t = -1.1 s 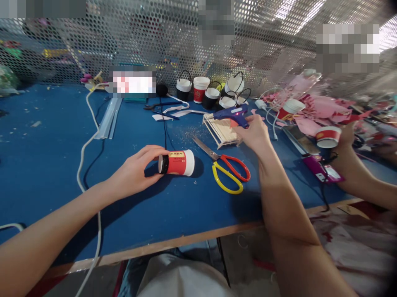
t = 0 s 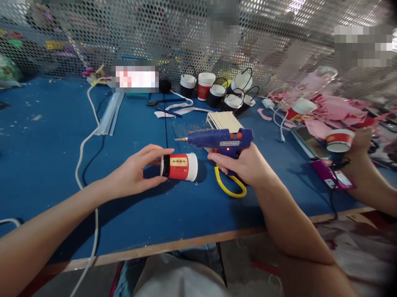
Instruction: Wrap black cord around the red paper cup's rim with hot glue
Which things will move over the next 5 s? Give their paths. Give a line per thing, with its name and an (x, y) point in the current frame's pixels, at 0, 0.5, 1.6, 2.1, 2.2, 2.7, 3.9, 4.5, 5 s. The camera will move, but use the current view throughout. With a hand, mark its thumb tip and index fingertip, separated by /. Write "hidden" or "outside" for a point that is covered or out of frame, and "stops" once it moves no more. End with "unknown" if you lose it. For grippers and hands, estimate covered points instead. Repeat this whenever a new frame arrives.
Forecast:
blue hot glue gun: (223, 141) (214, 154) (209, 164) (211, 162) (211, 161) (213, 162) (211, 156) (213, 163) (211, 168)
left hand: (165, 177)/(175, 153) (164, 177)/(167, 154) (165, 174)/(165, 152) (164, 177)/(168, 155) (164, 177)/(169, 156) (162, 177)/(168, 159) (161, 175)/(168, 166) (165, 178)/(167, 157) (167, 176)/(164, 155)
right hand: (210, 156)/(211, 156) (205, 167)/(207, 162) (207, 174)/(210, 169) (209, 170)/(212, 171) (210, 168)/(212, 170) (210, 172)/(212, 171) (207, 166)/(209, 166) (210, 175)/(214, 174) (207, 179)/(212, 175)

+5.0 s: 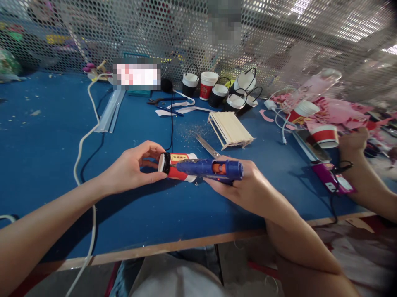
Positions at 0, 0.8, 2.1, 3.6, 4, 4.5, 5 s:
red and white paper cup: (178, 167) (178, 166) (181, 169) (183, 170) (183, 171) (187, 178) (190, 180)
blue hot glue gun: (213, 168) (214, 167) (223, 132) (239, 128) stops
black cord: (172, 130) (172, 130) (172, 130) (171, 135) (190, 138) (188, 139) (184, 139)
left hand: (167, 175)/(164, 154) (165, 176)/(165, 154) (162, 175)/(168, 161) (164, 178)/(171, 163) (167, 181)/(171, 157) (171, 189)/(176, 165) (170, 190)/(178, 171)
right hand: (208, 180)/(213, 176) (208, 178)/(216, 178) (219, 145)/(223, 148) (169, 137)/(175, 145) (187, 123)/(196, 133) (185, 124)/(194, 133) (179, 132)/(188, 140)

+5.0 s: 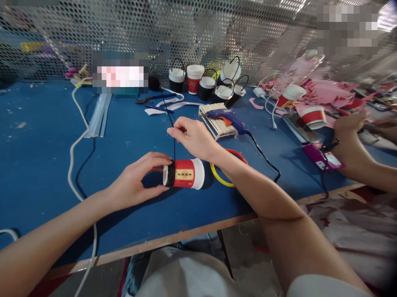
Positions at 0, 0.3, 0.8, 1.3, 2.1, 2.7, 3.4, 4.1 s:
red and white paper cup: (184, 174) (186, 176) (187, 177) (187, 179) (177, 163) (173, 159) stops
black cord: (174, 134) (171, 137) (167, 141) (164, 142) (167, 131) (162, 125) stops
left hand: (165, 186)/(171, 166) (165, 184)/(171, 168) (164, 184)/(175, 173) (166, 187)/(176, 174) (164, 176)/(161, 155) (161, 169)/(158, 151) (162, 169)/(158, 151) (162, 174)/(159, 150)
right hand: (168, 129)/(178, 136) (167, 138)/(174, 144) (165, 148)/(172, 154) (164, 154)/(170, 160) (164, 130)/(170, 138) (172, 157)/(165, 145) (169, 164)/(160, 147) (171, 161)/(164, 137)

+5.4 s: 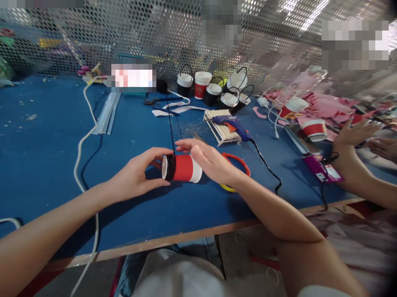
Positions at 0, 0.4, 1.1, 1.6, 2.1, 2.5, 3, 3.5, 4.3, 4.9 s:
red and white paper cup: (182, 168) (183, 172) (184, 172) (183, 172) (182, 168) (181, 166) (183, 167) (178, 162) stops
blue hot glue gun: (231, 125) (231, 125) (231, 125) (230, 124) (229, 123) (239, 113) (215, 139) (213, 153) (209, 165) (210, 161)
black cord: (171, 131) (164, 135) (167, 131) stops
left hand: (168, 183)/(173, 155) (169, 184)/(179, 157) (168, 184)/(178, 156) (170, 185)/(174, 157) (168, 181)/(171, 152) (168, 178)/(170, 151) (171, 181)/(172, 153) (167, 172)/(167, 147) stops
right hand: (190, 147)/(175, 144) (177, 126)/(162, 144) (170, 116)/(158, 144) (199, 100)/(191, 124) (237, 132)/(238, 128) (237, 129)/(244, 121) (207, 156)/(205, 153) (205, 165)/(212, 165) (203, 173)/(209, 170) (204, 170)/(210, 168)

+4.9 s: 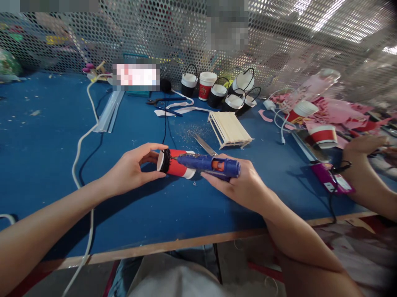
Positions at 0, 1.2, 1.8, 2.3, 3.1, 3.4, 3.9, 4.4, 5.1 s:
blue hot glue gun: (211, 165) (214, 161) (212, 157) (211, 158) (212, 166) (211, 169) (211, 162) (211, 154) (236, 116)
right hand: (204, 175)/(211, 172) (208, 173)/(212, 173) (206, 168)/(206, 168) (206, 168)/(206, 168) (205, 178)/(212, 175) (205, 180)/(212, 178) (204, 173)/(210, 173) (202, 166)/(205, 165) (233, 119)/(239, 128)

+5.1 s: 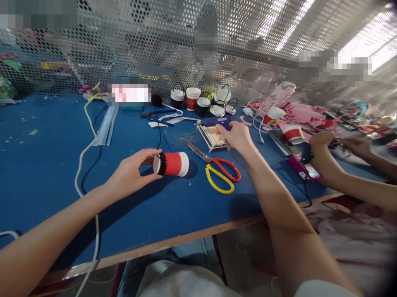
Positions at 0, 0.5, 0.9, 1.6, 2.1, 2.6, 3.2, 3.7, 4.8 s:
red and white paper cup: (172, 164) (176, 169) (177, 170) (179, 173) (181, 174) stops
blue hot glue gun: (218, 123) (221, 132) stops
black cord: (160, 134) (160, 134) (167, 138) (178, 142) (175, 143) (174, 144) (172, 145) (169, 147) (167, 148)
left hand: (162, 176)/(161, 151) (164, 179)/(168, 158) (163, 180)/(167, 158) (167, 186)/(170, 163) (166, 185)/(173, 166) (168, 182)/(169, 161) (168, 185)/(173, 164) stops
right hand: (217, 126)/(223, 133) (185, 134)/(186, 147) (161, 143)/(166, 152) (171, 136)/(181, 143) (168, 140)/(178, 148) (166, 144)/(177, 151) (166, 147)/(177, 154) (166, 153)/(176, 158) (165, 156)/(173, 161)

